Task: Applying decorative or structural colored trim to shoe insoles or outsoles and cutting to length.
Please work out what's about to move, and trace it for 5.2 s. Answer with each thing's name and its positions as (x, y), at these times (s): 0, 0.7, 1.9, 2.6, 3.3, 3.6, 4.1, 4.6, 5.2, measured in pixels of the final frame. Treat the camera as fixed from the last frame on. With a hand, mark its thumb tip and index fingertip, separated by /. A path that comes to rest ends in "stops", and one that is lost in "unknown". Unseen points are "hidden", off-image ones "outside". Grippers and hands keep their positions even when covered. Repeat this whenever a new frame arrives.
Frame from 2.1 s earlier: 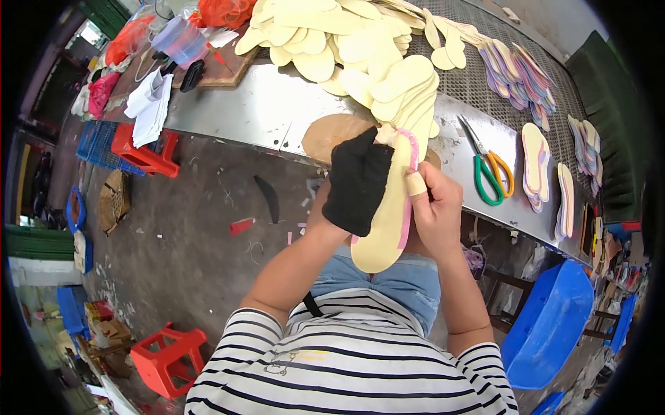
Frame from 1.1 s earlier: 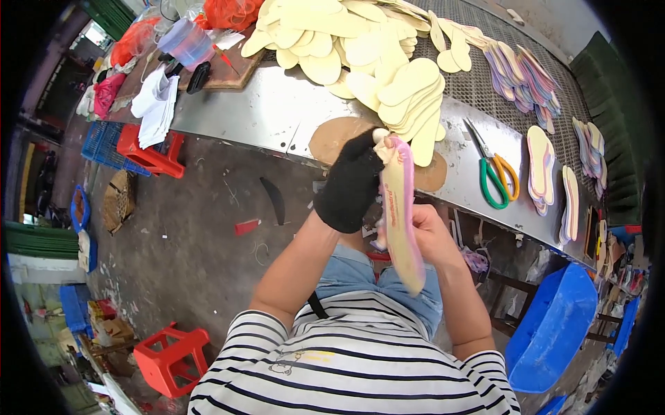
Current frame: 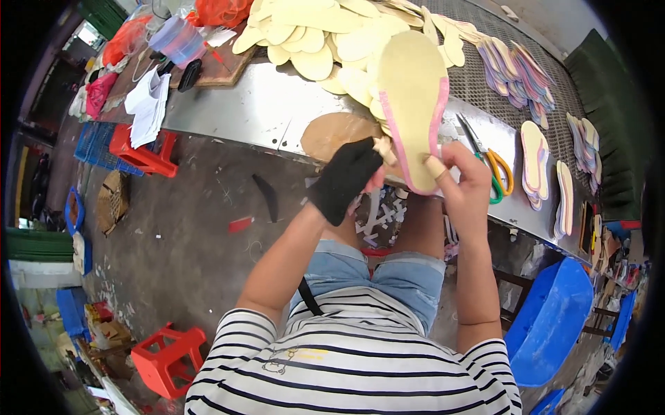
yellow insole with pink trim: (414, 112) (407, 131) (542, 157) stops
yellow insole: hidden hidden hidden (415, 73) (374, 110) (381, 135) (376, 154) (390, 172) (394, 178)
pink trim strip: hidden hidden (401, 191) (393, 169) (450, 196) (424, 223) (437, 222) (424, 224) (419, 172)
left hand: (385, 161)/(388, 163) (403, 153)/(407, 153) (395, 164)/(409, 155) (410, 72)/(404, 67) (390, 164)/(385, 154) (400, 179)/(387, 175) (381, 157)/(375, 137) (402, 182)/(399, 164) (408, 170)/(412, 148)
right hand: (428, 164)/(430, 158) (424, 194)/(420, 201) (397, 186)/(393, 177) (394, 138)/(394, 127) (463, 150)/(460, 145) (438, 166)/(439, 162) (457, 169)/(454, 159) (434, 166)/(429, 160) (412, 175)/(419, 174)

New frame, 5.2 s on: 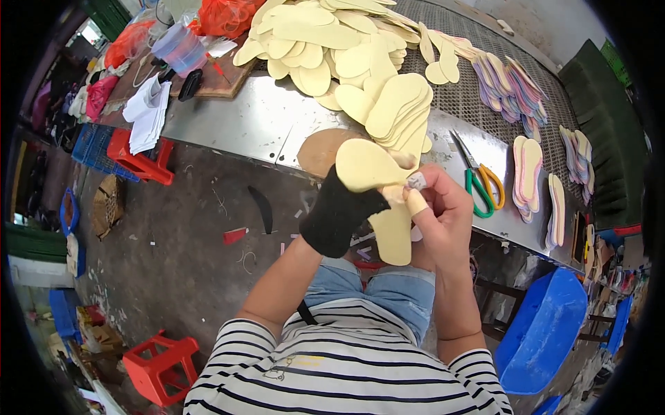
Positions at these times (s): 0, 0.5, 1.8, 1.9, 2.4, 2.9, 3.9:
yellow insole: (384, 197) (360, 175) (340, 148) (344, 148) (368, 168) (380, 244) (374, 202)
pink trim strip: (408, 191) (395, 183) (376, 183) (378, 185) (404, 179) (413, 220) (392, 175)
left hand: (399, 189)/(402, 168) (374, 166)/(375, 138) (364, 145)/(379, 139) (377, 154)/(383, 141) (328, 146)/(304, 107) (377, 255)/(378, 241) (397, 202)/(392, 174)
right hand: (402, 194)/(408, 193) (406, 198)/(416, 196) (384, 214)/(384, 215) (384, 211)/(384, 211) (421, 202)/(423, 199) (447, 203)/(449, 196) (390, 214)/(399, 216)

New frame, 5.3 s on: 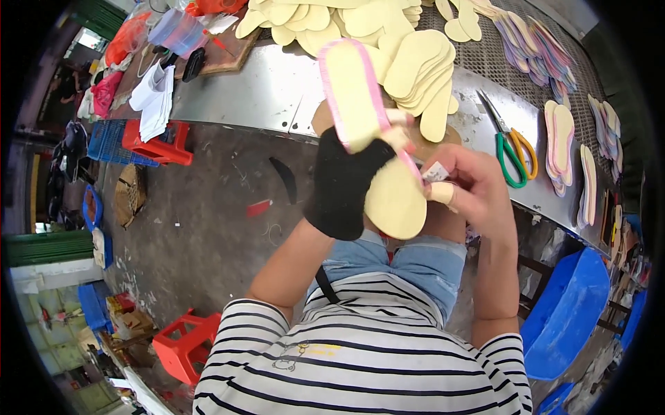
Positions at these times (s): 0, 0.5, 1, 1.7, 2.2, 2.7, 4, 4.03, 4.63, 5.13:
yellow insole: (370, 135) (369, 155) (369, 160) (363, 121) (352, 107) (379, 115) (424, 177) (421, 177) (434, 193) (421, 206)
pink trim strip: (403, 156) (386, 150) (386, 180) (396, 137) (391, 121) (415, 142) (439, 184) (435, 183) (447, 183) (440, 207)
green and orange scissors: (506, 137) (509, 138) (436, 212) (497, 168) stops
left hand: (396, 136)/(402, 126) (356, 124)/(368, 119) (350, 122)/(367, 110) (369, 123)/(374, 107) (373, 110)/(367, 89) (393, 121)/(394, 98) (433, 138)/(430, 129) (433, 128)/(429, 126) (416, 123)/(426, 131) (425, 140)/(426, 138)
right hand: (430, 188)/(431, 180) (522, 163)/(531, 151) (415, 239)/(446, 210) (498, 182)/(514, 175) (449, 165)/(458, 149) (433, 149)/(435, 158) (452, 118)/(458, 134) (453, 116)/(457, 134) (430, 178)/(409, 189) (443, 136)/(442, 150)

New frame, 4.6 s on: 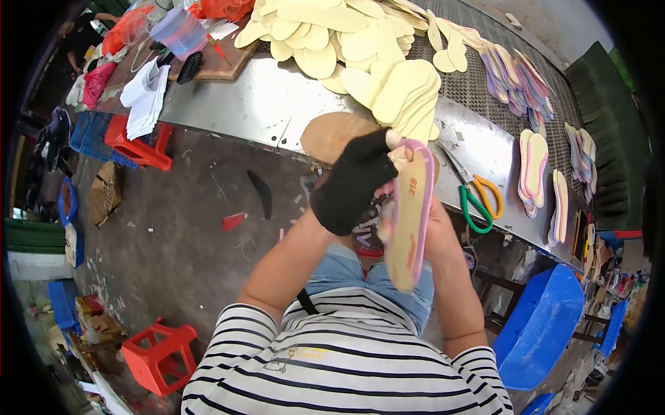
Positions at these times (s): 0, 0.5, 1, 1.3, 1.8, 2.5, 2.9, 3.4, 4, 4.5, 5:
yellow insole: (409, 213) (397, 225) (378, 175) (390, 177) (553, 152) (560, 202) stops
pink trim strip: (425, 202) (418, 224) (400, 162) (415, 160) (571, 162) hidden hidden hidden hidden hidden hidden
lavender-blue trim roll: hidden hidden hidden hidden hidden hidden (151, 24) (171, 14) (145, 13) (209, 55) (294, 97)
lavender trim roll: hidden hidden hidden hidden hidden hidden (157, 29) (175, 20) (138, 18) (188, 64) (215, 96)
left hand: (401, 149)/(409, 156) (407, 164)/(407, 162) (374, 129)/(373, 138) (378, 176)/(380, 171) (302, 183)/(313, 191) (246, 183)/(238, 173) (180, 83)/(168, 73) (173, 23)/(165, 14) (139, 12)/(128, 14) (194, 75)/(193, 64) (236, 120)/(229, 96)
right hand: (410, 197)/(390, 207) (424, 161)/(422, 173) (393, 192)/(397, 205) (409, 193)/(408, 199) (565, 186)/(566, 179) (569, 201)/(580, 197) (372, 179)/(371, 165) (349, 167)/(349, 150) (346, 165)/(348, 149) (274, 111)/(277, 76) (334, 93)/(332, 75)

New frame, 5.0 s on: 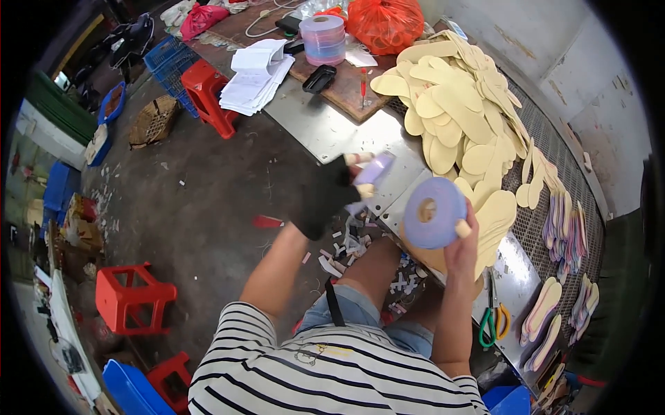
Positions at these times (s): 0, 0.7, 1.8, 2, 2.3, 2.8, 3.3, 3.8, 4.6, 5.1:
lavender-blue trim roll: (433, 212) (312, 120) stops
lavender trim roll: (374, 169) (285, 206) (456, 240) (454, 244) (448, 235) (404, 228) (350, 257) (350, 75) (356, 111) (356, 111)
lavender trim strip: hidden hidden hidden hidden hidden (494, 242) (476, 302) (458, 204) (452, 231) (464, 360)
left hand: (370, 191)/(369, 159) (272, 198)/(276, 183) (453, 272)/(445, 215) (451, 268)/(437, 205) (440, 268)/(437, 206) (401, 243)/(398, 210) (339, 272)/(359, 233) (347, 60)/(354, 48) (305, 140)/(305, 127) (445, 297)/(453, 310)
right hand: (456, 218)/(456, 192) (350, 153)/(351, 138) (460, 275)/(469, 267) (466, 266)/(471, 260) (457, 267)/(459, 264) (539, 287)/(535, 267) (588, 351)/(594, 336) (531, 329)/(533, 319) (533, 352)/(534, 345) outside

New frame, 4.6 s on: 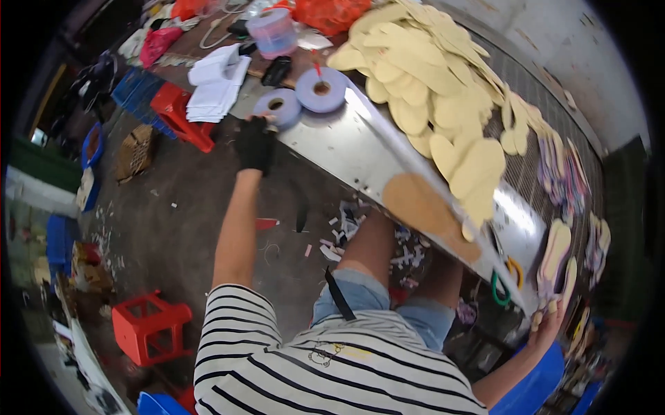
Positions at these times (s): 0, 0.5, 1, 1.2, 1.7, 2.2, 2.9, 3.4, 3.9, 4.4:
lavender trim strip: (442, 192) (481, 323) (394, 290) (408, 296) (440, 283) (491, 348) hidden hidden hidden hidden
long blue-purple trim strip: hidden hidden hidden hidden hidden (389, 208) (425, 266) (458, 275) (374, 315) (364, 295)
left hand: (274, 132)/(271, 118) (446, 259)/(458, 271) (370, 231)/(385, 222) (409, 283)/(423, 279) (412, 240)/(431, 239) (386, 222)/(397, 215) (433, 344)/(437, 335) (343, 180)/(368, 174) (240, 257)/(244, 257) (211, 220)/(215, 218)
right hand: (553, 302)/(553, 295) (540, 404)/(550, 391) (492, 346)/(495, 347) (472, 295)/(459, 287) (463, 337)/(455, 339) (537, 345)/(541, 344) (437, 299)/(426, 293) (532, 393)/(534, 382) (532, 344)/(527, 345) (539, 344)/(532, 348)

